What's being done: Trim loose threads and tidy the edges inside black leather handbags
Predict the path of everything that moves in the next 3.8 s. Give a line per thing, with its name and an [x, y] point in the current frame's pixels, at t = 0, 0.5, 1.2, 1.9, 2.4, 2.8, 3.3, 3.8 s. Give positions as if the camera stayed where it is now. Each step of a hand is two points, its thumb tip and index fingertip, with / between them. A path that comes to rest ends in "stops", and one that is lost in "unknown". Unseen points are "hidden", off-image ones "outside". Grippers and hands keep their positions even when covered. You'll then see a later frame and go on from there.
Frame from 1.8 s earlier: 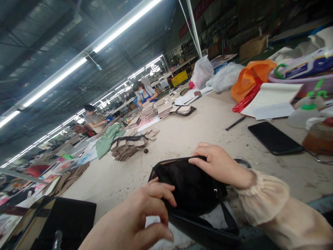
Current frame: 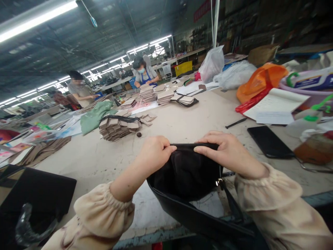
black leather handbag: [190, 184] [191, 186] [189, 187] [183, 190] [179, 189] [181, 189] [181, 194] [198, 190]
left hand: [175, 147]/[170, 154] [176, 146]/[170, 154] [175, 148]/[170, 156] [174, 150]/[169, 159] [170, 158]/[165, 166] [166, 152]/[159, 161] [168, 153]/[160, 164] [179, 150]/[172, 161]
right hand: [196, 148]/[196, 148] [197, 148]/[201, 153] [193, 148]/[190, 145] [187, 153]/[183, 138] [185, 152]/[185, 156] [186, 152]/[187, 158] [187, 155]/[189, 163] [277, 133]/[257, 128]

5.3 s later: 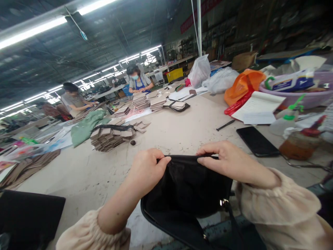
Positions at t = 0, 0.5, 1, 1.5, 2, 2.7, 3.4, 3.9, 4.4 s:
black leather handbag: [187, 197] [188, 194] [187, 195] [195, 204] [195, 204] [192, 199] [192, 199] [190, 200] [190, 201]
left hand: [169, 157]/[163, 168] [169, 156]/[164, 167] [170, 158]/[167, 167] [183, 183]/[178, 194] [182, 169]/[174, 181] [181, 178]/[173, 191] [178, 179]/[172, 193] [174, 177]/[179, 178] [169, 172]/[165, 183]
right hand: [203, 159]/[197, 163] [199, 156]/[198, 161] [200, 164]/[192, 153] [195, 164]/[185, 158] [195, 166]/[190, 167] [195, 163]/[188, 161] [196, 166]/[188, 162] [196, 160]/[187, 158] [196, 160]/[191, 163]

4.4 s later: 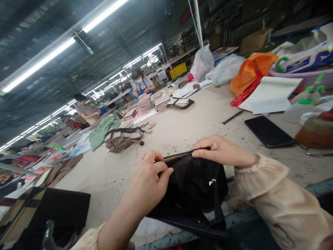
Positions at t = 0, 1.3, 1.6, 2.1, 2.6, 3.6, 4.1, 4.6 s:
left hand: [170, 167]/[167, 177] [168, 158]/[163, 168] [169, 157]/[163, 167] [168, 158]/[163, 168] [169, 157]/[164, 166] [171, 152]/[166, 158] [167, 158]/[164, 166] [166, 159]/[163, 168]
right hand: [194, 155]/[192, 158] [193, 154]/[194, 158] [193, 154]/[195, 158] [193, 156]/[193, 158] [193, 155]/[195, 158] [191, 152]/[193, 155] [187, 158]/[192, 159] [182, 160]/[192, 160]

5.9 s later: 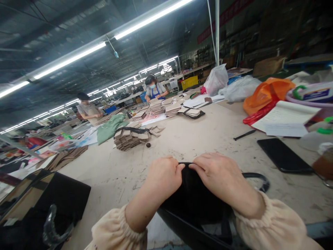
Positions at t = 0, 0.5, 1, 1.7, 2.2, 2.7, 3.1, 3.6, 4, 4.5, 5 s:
black leather handbag: [197, 206] [196, 208] [202, 206] [202, 203] [202, 203] [204, 209] [201, 222] outside outside outside [225, 245]
left hand: [182, 165]/[176, 173] [184, 174]/[176, 183] [182, 177]/[179, 175] [178, 160]/[170, 171] [177, 159]/[170, 170] [176, 160]/[170, 169] [176, 165]/[171, 171] [198, 185]/[188, 187] [196, 186]/[194, 191] [201, 206]/[188, 194] [192, 188]/[198, 190]
right hand: [194, 165]/[198, 172] [191, 167]/[191, 172] [197, 162]/[199, 168] [196, 162]/[199, 167] [196, 162]/[200, 170] [191, 167]/[194, 168] [186, 171]/[191, 175] [204, 194]/[218, 202] [210, 188]/[218, 196] [212, 186]/[220, 198] [213, 180]/[222, 195]

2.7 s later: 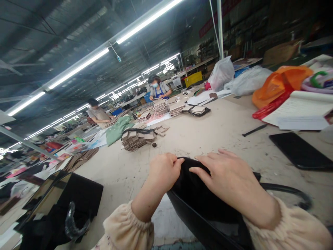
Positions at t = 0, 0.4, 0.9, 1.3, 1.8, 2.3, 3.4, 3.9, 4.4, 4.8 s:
black leather handbag: [211, 207] [208, 220] outside outside outside [233, 243] [232, 235] [232, 234] [231, 235] [220, 234]
left hand: [182, 159]/[176, 168] [182, 164]/[177, 170] [203, 183]/[195, 186] [201, 184]/[200, 189] [207, 204]/[194, 192] [198, 186]/[204, 188] [196, 178]/[199, 184] [196, 177]/[197, 184] [196, 178]/[195, 182] [184, 187]/[184, 187]
right hand: [196, 166]/[200, 167] [191, 170]/[197, 174] [210, 192]/[225, 200] [217, 186]/[225, 195] [219, 184]/[227, 197] [219, 178]/[229, 194] [208, 175]/[208, 177] [208, 173]/[208, 176] [207, 170]/[211, 177] [209, 171]/[213, 178]

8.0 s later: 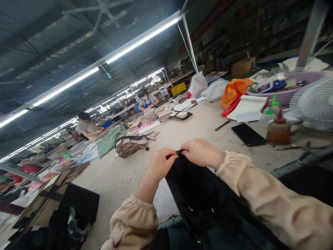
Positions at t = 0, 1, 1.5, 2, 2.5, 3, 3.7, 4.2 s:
black leather handbag: [203, 199] [204, 195] [203, 195] [204, 196] [204, 195] [202, 193] [195, 183] [196, 183]
left hand: [176, 156]/[178, 156] [177, 154]/[178, 155] [176, 154]/[177, 156] [177, 154]/[178, 156] [177, 155]/[178, 156] [175, 155]/[174, 154] [169, 163]/[168, 152] [167, 158]/[162, 167]

